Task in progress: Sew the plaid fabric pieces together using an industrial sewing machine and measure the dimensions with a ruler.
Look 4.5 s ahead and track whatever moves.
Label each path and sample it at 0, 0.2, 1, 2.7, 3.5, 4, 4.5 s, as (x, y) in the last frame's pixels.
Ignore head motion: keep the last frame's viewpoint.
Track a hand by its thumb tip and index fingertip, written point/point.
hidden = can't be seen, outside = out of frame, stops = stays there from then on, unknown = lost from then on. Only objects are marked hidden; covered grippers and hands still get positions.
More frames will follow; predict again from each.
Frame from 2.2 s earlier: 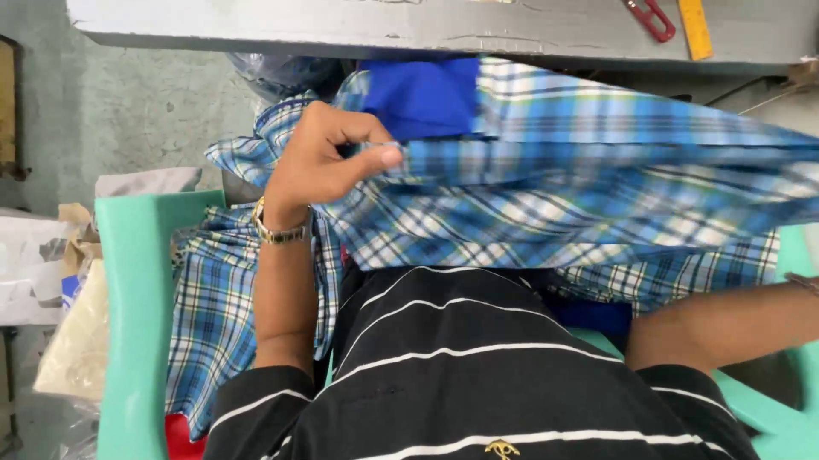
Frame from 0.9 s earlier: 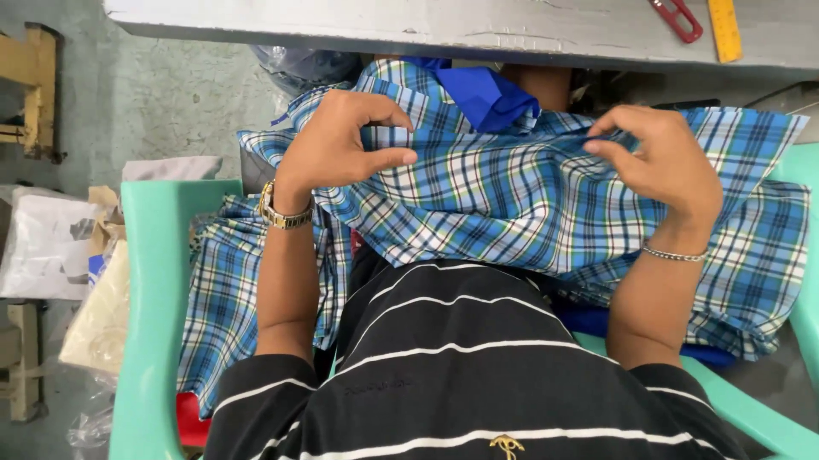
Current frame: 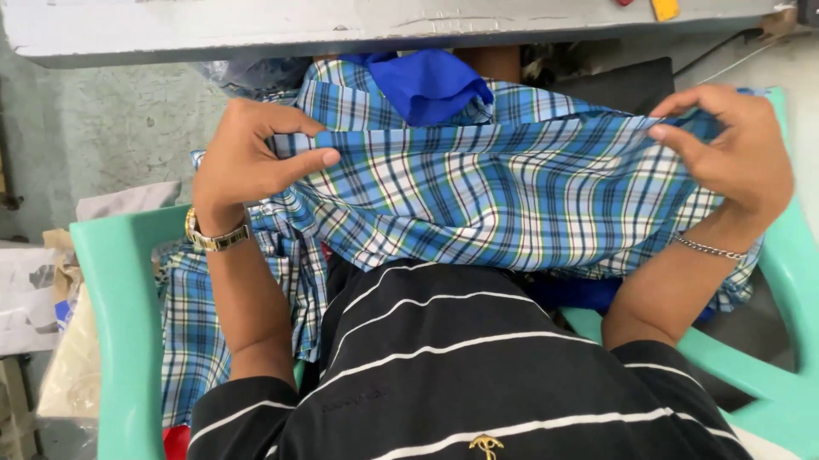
blue plaid garment with blue pocket lining: (493, 185) (496, 186) (440, 200) (473, 164) (449, 168) (432, 163) (429, 167)
left hand: (338, 151)/(325, 143) (354, 154)/(344, 147) (333, 216)/(310, 217) (304, 158)/(281, 142) (290, 160)/(265, 158) (270, 139)/(243, 139) (281, 172)/(253, 154)
right hand: (646, 129)/(657, 118) (670, 120)/(669, 114) (468, 124)/(475, 131) (741, 116)/(704, 114) (603, 105)/(620, 107) (579, 124)/(619, 112) (574, 115)/(609, 101)

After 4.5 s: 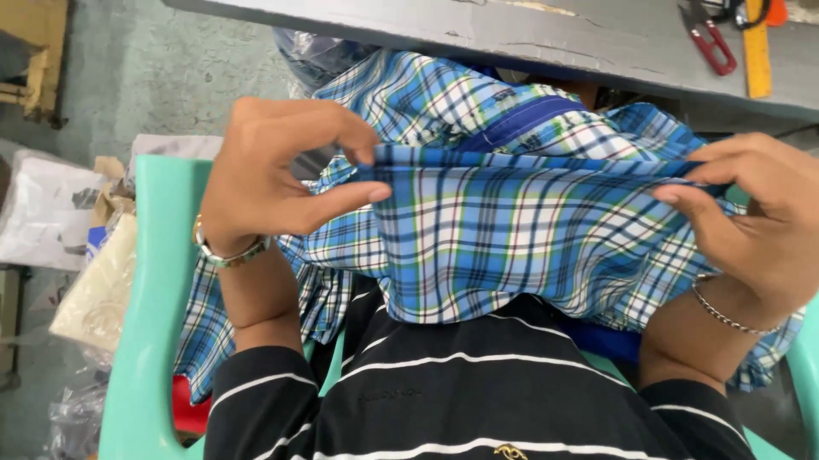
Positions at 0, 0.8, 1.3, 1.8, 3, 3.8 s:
blue plaid garment with blue pocket lining: (512, 211) (511, 220) (503, 218) (495, 218) (490, 223) (496, 216)
left hand: (393, 191)/(367, 167) (380, 207)/(360, 190) (366, 187)/(344, 198) (358, 184)/(315, 195) (350, 206)/(316, 212) (354, 172)/(321, 180)
right hand: (650, 191)/(686, 186) (631, 188)/(662, 189) (637, 201)/(661, 199) (620, 205)/(656, 208) (604, 194)/(651, 200) (620, 195)/(664, 201)

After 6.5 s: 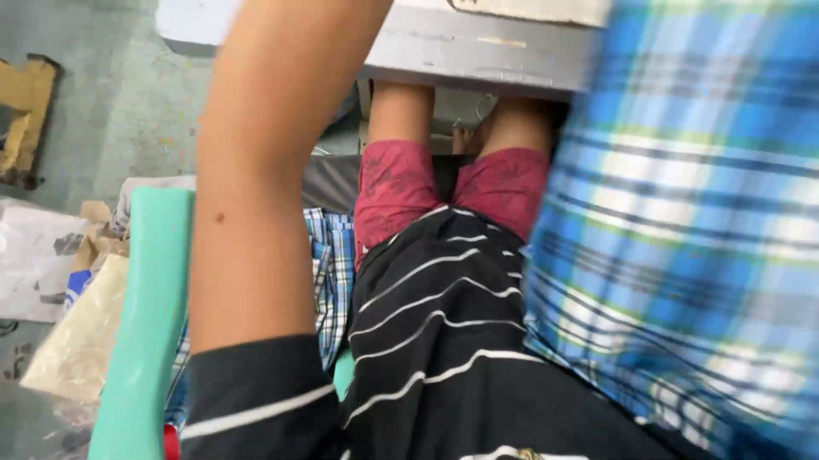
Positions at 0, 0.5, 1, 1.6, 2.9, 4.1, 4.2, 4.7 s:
blue plaid garment with blue pocket lining: (685, 224) (613, 194) (561, 172) (521, 177) (497, 194) (500, 183) (500, 185) (504, 179)

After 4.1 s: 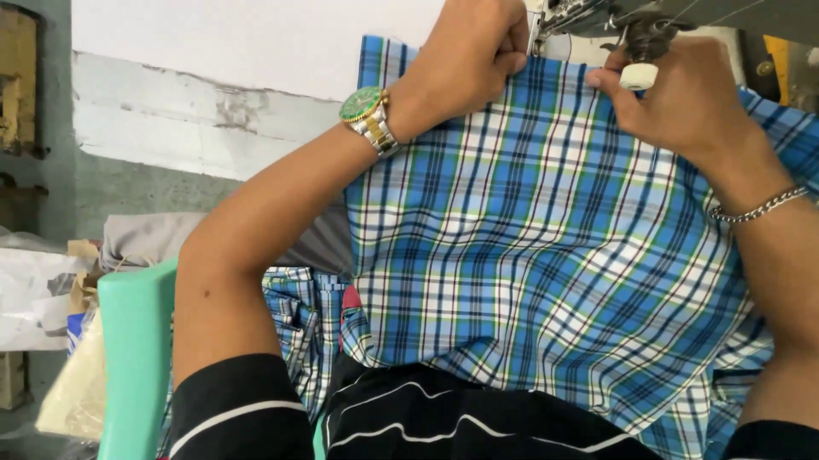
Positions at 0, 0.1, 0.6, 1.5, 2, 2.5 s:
blue plaid garment with blue pocket lining: (544, 230) (543, 231) (549, 226) (559, 242) (580, 234) (576, 239)
left hand: (519, 50)/(511, 59) (521, 44)/(516, 48) (542, 42)/(536, 44) (548, 41)/(548, 52) (569, 90)/(559, 53) (554, 118)/(565, 43)
right hand: (590, 78)/(613, 73) (592, 76)/(618, 70) (612, 72)/(633, 68) (616, 70)/(640, 69) (693, 63)/(736, 82) (621, 122)/(678, 59)

